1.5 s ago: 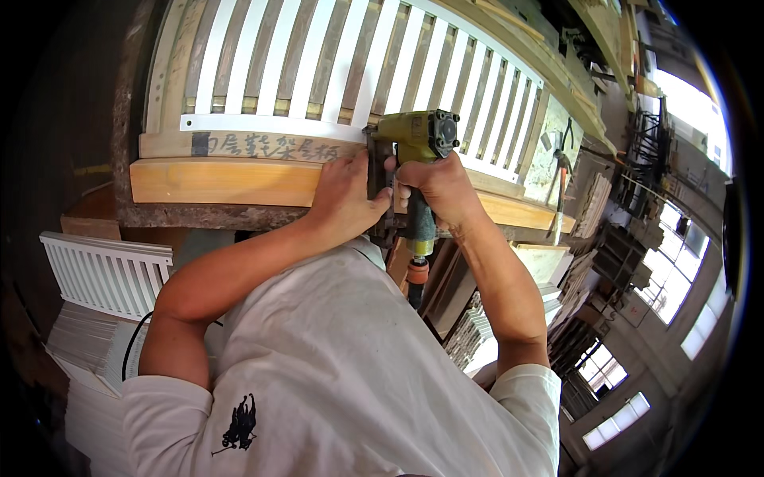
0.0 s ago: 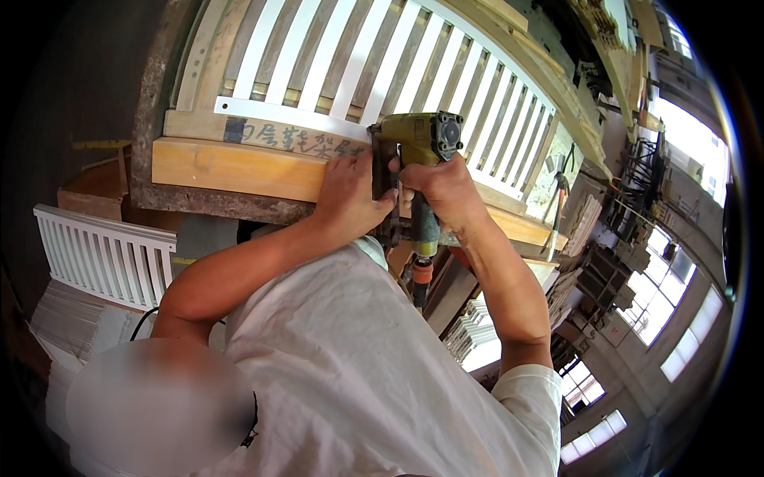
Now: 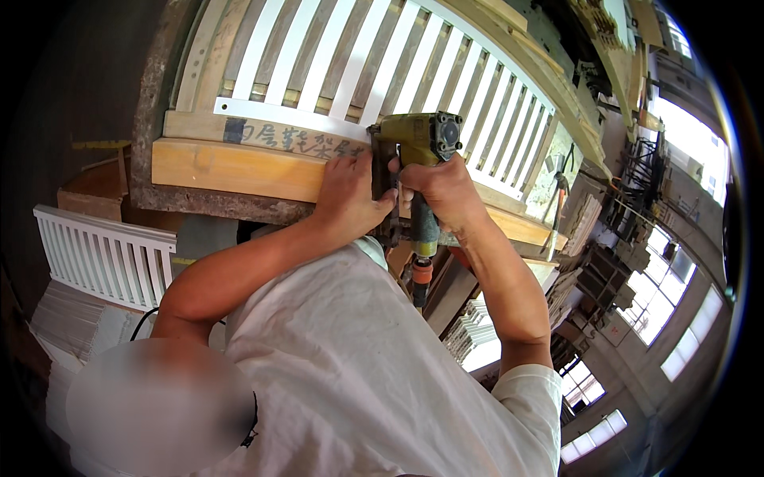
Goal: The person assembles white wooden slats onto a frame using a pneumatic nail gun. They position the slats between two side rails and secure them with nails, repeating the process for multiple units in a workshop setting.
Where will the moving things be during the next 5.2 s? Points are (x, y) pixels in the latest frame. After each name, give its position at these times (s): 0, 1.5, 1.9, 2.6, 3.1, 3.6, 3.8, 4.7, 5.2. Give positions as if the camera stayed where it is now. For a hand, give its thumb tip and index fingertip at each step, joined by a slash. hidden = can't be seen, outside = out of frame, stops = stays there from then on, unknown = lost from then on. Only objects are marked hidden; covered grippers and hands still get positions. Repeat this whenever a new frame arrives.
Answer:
green pneumatic nail gun: (414, 150) (358, 123) (346, 121) (308, 109) (302, 108) (276, 100) (260, 100) (262, 95) (521, 168)
left hand: (391, 193)/(375, 159) (357, 177)/(333, 140) (353, 176)/(326, 138) (335, 163)/(301, 132) (330, 160)/(302, 133) (318, 154)/(286, 123) (312, 150)/(270, 117) (301, 146)/(272, 119) (279, 136)/(261, 104)
right hand: (404, 172)/(399, 170) (354, 154)/(347, 145) (343, 149)/(341, 148) (314, 138)/(315, 138) (312, 137)/(312, 134) (290, 129)/(290, 128) (276, 126)/(277, 125) (278, 123)/(277, 118) (511, 171)/(513, 160)

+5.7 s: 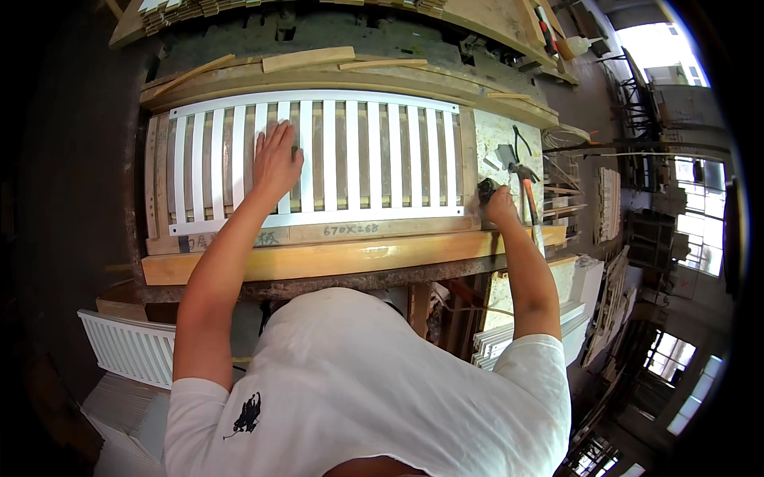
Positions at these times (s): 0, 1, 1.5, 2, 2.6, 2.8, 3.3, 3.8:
assembled white slatted panel: (318, 159) (317, 171) (286, 191) (111, 325) (135, 377) (134, 376) (132, 384) (150, 396)
left hand: (296, 151)/(289, 126) (297, 151)/(276, 115) (263, 194)/(213, 191) (103, 342)/(89, 368) (196, 393)/(199, 390) (192, 390)/(194, 386) (184, 377)/(182, 387) (217, 297)/(201, 280)
right hand: (494, 201)/(505, 194) (479, 132)/(490, 111) (484, 155)/(497, 150) (229, 140)/(259, 154) (156, 319)/(168, 317) (155, 320)/(165, 317) (181, 328)/(171, 307) (282, 324)/(280, 291)

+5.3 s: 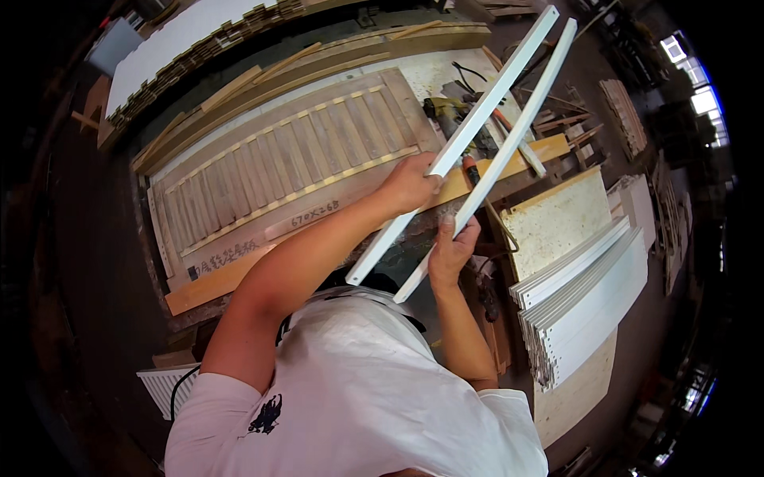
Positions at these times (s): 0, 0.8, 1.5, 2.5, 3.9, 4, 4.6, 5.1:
long white side rail: (460, 141) (250, 84) stops
long white side rail: (506, 153) (519, 140) (346, 208) (329, 231) stops
bunch of short white slats: hidden hidden hidden outside (342, 129) (342, 131) (323, 143) (309, 150)
left hand: (437, 182)/(435, 170) (231, 103)/(228, 88) (294, 229)/(286, 212) (269, 236)/(267, 227) (362, 138)/(336, 132) (359, 138)/(334, 134) (331, 148)/(312, 148) (315, 156)/(304, 154)
right hand: (448, 218)/(461, 214) (443, 224)/(443, 224) (365, 192)/(352, 181) outside/(313, 7) (384, 143)/(382, 124) (376, 151)/(373, 131) (359, 174)/(353, 152) (341, 179)/(335, 156)

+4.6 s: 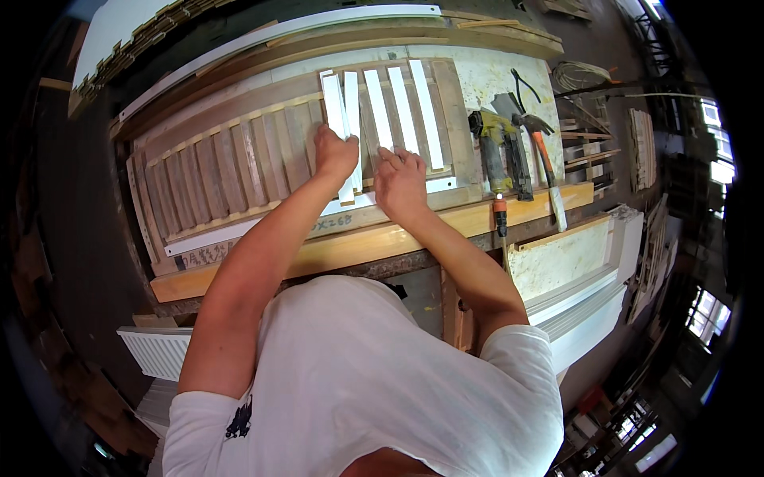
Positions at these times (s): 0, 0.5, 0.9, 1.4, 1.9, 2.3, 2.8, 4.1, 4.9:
bunch of short white slats: (341, 125) (321, 131) (305, 137) (280, 134) (283, 145) stops
bunch of short white slats: hidden hidden hidden hidden hidden outside (372, 13) (239, 155) (200, 161)
left hand: (351, 137)/(327, 129) (331, 144)/(317, 135) (315, 151)/(303, 137) (298, 149)/(277, 122) (311, 179)/(290, 150) (316, 186)/(294, 156) (350, 179)/(333, 143) (257, 171)/(237, 161) (220, 172)/(203, 166)
right hand: (378, 178)/(377, 150) (356, 178)/(355, 149) (340, 190)/(339, 156) (313, 214)/(318, 178) outside/(366, 6) outside (400, 65)/(410, 63) (275, 183)/(281, 152) (243, 214)/(237, 182)

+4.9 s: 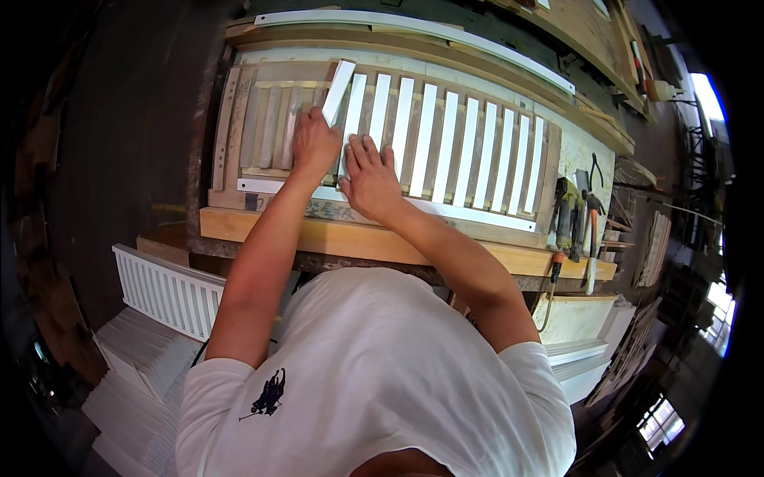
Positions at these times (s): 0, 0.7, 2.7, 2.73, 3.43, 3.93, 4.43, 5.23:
long white side rail: (427, 26) (427, 26) (427, 26) (427, 26) (417, 73) (413, 75) stops
bunch of short white slats: (333, 107) (300, 112) (262, 122) stops
left hand: (335, 128)/(317, 114) (306, 129)/(290, 117) (256, 109)/(240, 94) (254, 94)/(236, 79) (260, 71)/(258, 53) (250, 76)/(253, 60) (255, 75)/(252, 62) (273, 73)/(272, 62)
right hand: (345, 180)/(352, 147) (317, 178)/(322, 140) (478, 92)/(505, 80) (505, 81)/(533, 78) (559, 123)/(562, 120) (549, 119)/(549, 112) (546, 122)/(544, 116) (542, 118)/(542, 112)

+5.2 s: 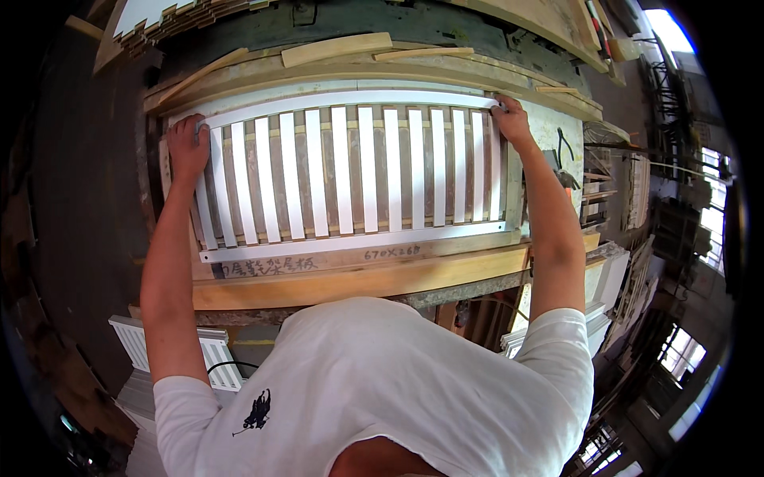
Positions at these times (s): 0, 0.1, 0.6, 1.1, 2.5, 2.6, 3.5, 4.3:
green pneumatic nail gun: (552, 163) (552, 163) (552, 163) (552, 163) (538, 190) (537, 188) (528, 220) (529, 196)
long white side rail: (349, 98) (358, 97) (348, 98) (344, 102) (365, 99) stops
left hand: (206, 128)/(202, 116) (221, 121)/(217, 110) (346, 124)/(325, 91) (350, 122)/(328, 93) (360, 188)/(357, 150) (359, 187)/(356, 150) (475, 254)/(461, 202) (483, 225)/(473, 181)
right hand: (498, 105)/(498, 97) (494, 105)/(497, 98) (491, 106)/(495, 99) (483, 134)/(503, 123) (530, 205)/(550, 192) (523, 202)/(542, 190) (532, 223)/(519, 202) (526, 203)/(515, 192)

